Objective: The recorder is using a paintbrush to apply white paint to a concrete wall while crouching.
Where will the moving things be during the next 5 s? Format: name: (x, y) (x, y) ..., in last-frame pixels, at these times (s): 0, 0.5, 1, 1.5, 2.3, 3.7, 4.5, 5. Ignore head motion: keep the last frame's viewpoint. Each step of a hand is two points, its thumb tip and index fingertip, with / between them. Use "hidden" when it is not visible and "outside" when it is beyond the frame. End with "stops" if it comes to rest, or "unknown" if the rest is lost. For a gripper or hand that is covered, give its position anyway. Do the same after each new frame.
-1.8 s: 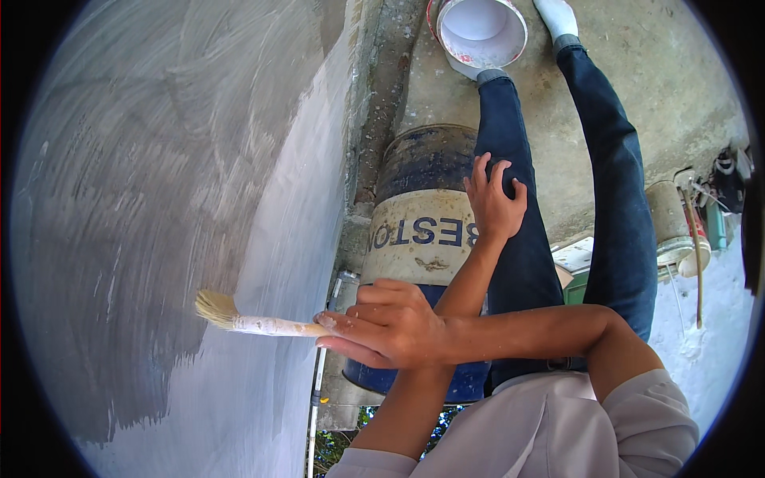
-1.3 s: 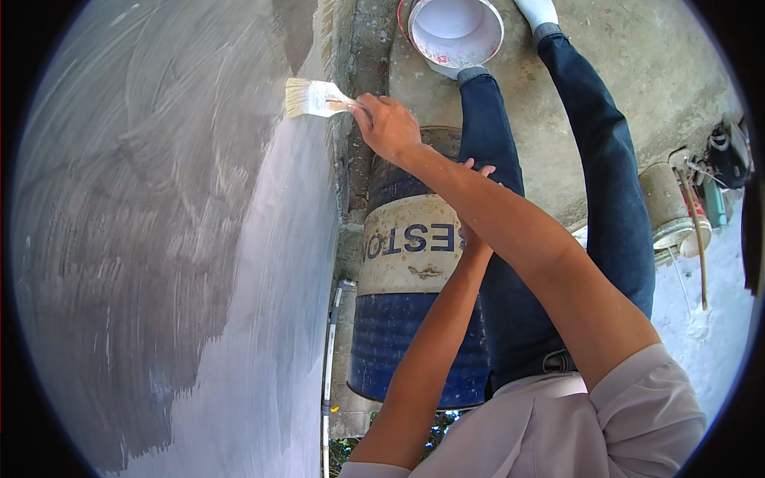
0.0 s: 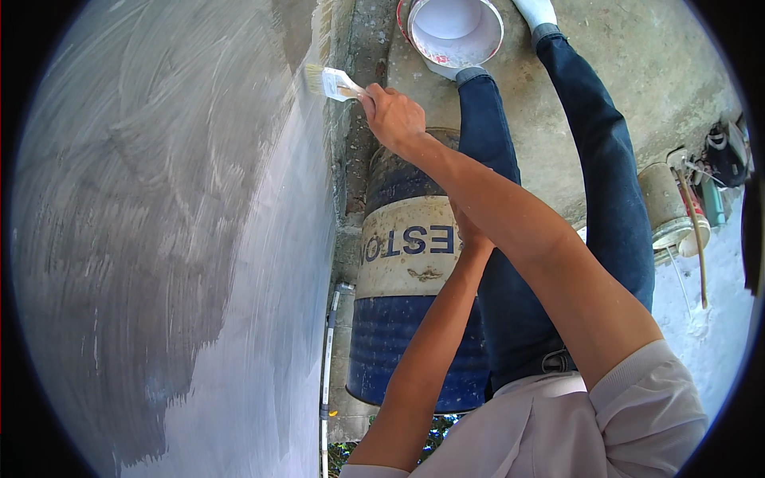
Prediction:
paint-stained flat paintbrush: (338, 86) (289, 264) (327, 100) (244, 277) (520, 66) (570, 422) (580, 348) (601, 368)
small paint bucket with red handle: (455, 31) (455, 31) (455, 31) (455, 31) (455, 31) (526, 441) (523, 375) (539, 398)
left hand: (506, 198)/(493, 177) (495, 189)/(485, 171) (496, 186)/(488, 169) (501, 188)/(492, 170) (443, 73)/(418, 83) (525, 413)/(487, 397) (532, 364)/(500, 342) (549, 374)/(518, 360)
right hand: (355, 102)/(365, 101) (333, 264)/(339, 251) (352, 117)/(361, 114) (313, 299)/(320, 275) (554, 98)/(556, 105) outside unknown

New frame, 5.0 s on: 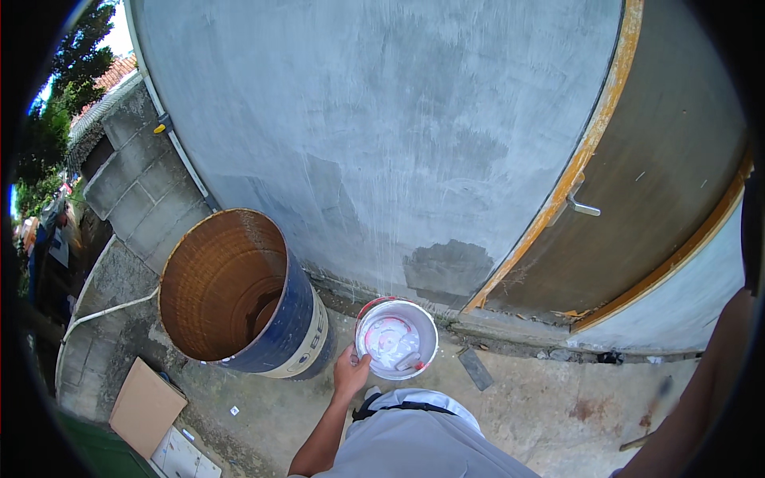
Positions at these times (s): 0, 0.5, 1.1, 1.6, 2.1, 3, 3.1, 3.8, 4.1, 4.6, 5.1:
paint-stained flat paintbrush: (409, 361) hidden hidden (366, 329) (362, 300) (359, 310) (359, 309) (365, 299) (363, 302) stops
small paint bucket with red handle: (396, 338) (393, 319) (354, 306) (353, 305) (348, 278) (351, 291) (353, 294) (356, 290) (350, 293) stops
left hand: (365, 358)/(357, 343) (367, 349)/(358, 346) (333, 319)/(326, 307) (324, 320)/(318, 307) (316, 295)/(308, 280) (319, 298)/(317, 273) (319, 299)/(318, 275) (323, 300)/(319, 275) (318, 304)/(312, 280) (318, 311)/(312, 288) (317, 309)/(310, 287)

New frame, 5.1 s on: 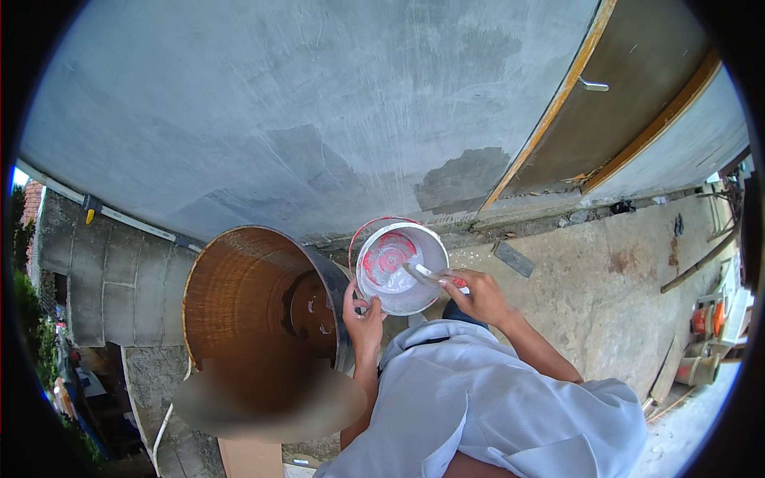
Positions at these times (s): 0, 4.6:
paint-stained flat paintbrush: (428, 276) (468, 265)
small paint bucket with red handle: (402, 268) (442, 268)
left hand: (377, 298)/(355, 278) outside
right hand: (445, 288)/(442, 277) (468, 269)/(469, 263)

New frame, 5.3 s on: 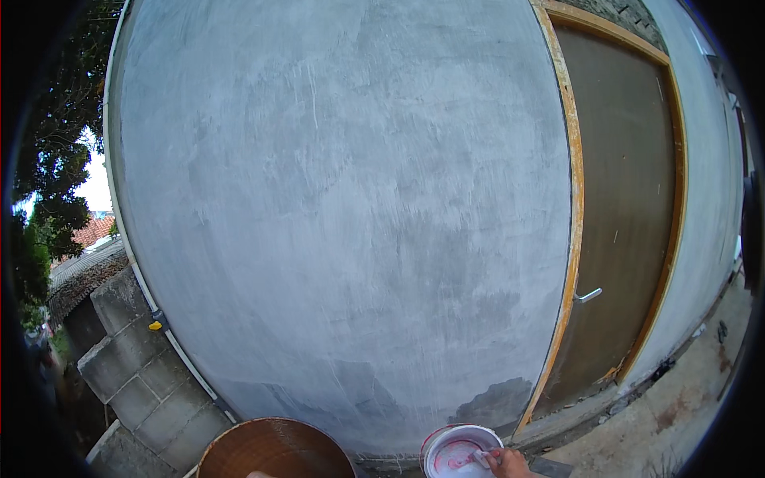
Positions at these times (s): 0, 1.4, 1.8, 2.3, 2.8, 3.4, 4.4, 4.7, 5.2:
paint-stained flat paintbrush: (483, 459) (463, 437) (463, 448) (455, 452) (446, 467) (439, 470) stops
small paint bucket with red handle: (463, 455) (442, 440) (445, 445) (441, 450) (434, 458) (429, 461) stops
right hand: (485, 459)/(487, 456) (484, 455)/(483, 443) (479, 461)/(478, 449) (474, 469)/(473, 458) (463, 477)/(462, 470) outside/(458, 472) stops

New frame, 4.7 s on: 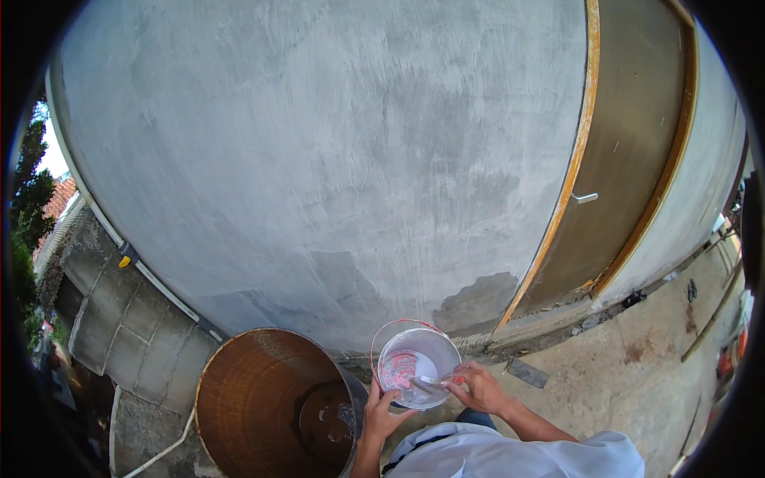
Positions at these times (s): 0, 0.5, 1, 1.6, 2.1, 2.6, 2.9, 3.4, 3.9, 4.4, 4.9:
paint-stained flat paintbrush: (432, 384) (435, 385) (437, 387) (458, 319) (452, 182) (464, 21) (461, 133) (463, 231) (484, 45) (484, 177) (503, 152)
small paint bucket with red handle: (418, 368) (419, 369) (422, 371) (408, 371) (395, 378) stops
left hand: (417, 409)/(400, 395) (418, 412)/(399, 397) (420, 412)/(403, 398) (411, 411)/(390, 398) (400, 414)/(377, 397) stops
right hand: (447, 388)/(446, 381) (449, 389)/(450, 380) (453, 390)/(453, 382) (477, 328)/(476, 317) (466, 189)/(463, 179) (474, 50)/(474, 39) (465, 177)/(464, 159) (464, 248)/(468, 238) (497, 57)/(495, 46) (486, 216)/(487, 199) (513, 160)/(514, 150)

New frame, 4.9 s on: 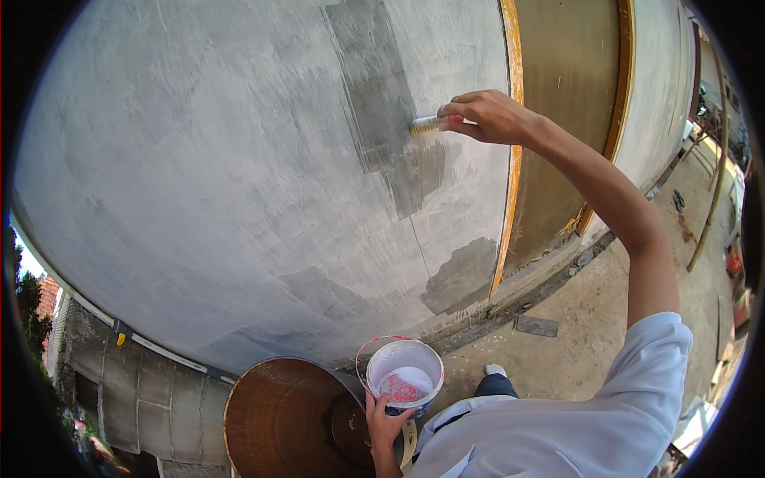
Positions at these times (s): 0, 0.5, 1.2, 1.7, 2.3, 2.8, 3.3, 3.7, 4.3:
paint-stained flat paintbrush: (432, 123) (420, 37) (440, 103) (437, 97) (452, 167) (444, 161) (452, 270) (419, 206) (448, 260)
right hand: (444, 128)/(443, 117) (438, 80)/(434, 62) (452, 106)/(451, 98) (455, 141)/(451, 124) (465, 190)/(464, 176) (461, 200)/(461, 184) (453, 282)/(449, 283) (429, 219)/(428, 222) (452, 270)/(449, 278)

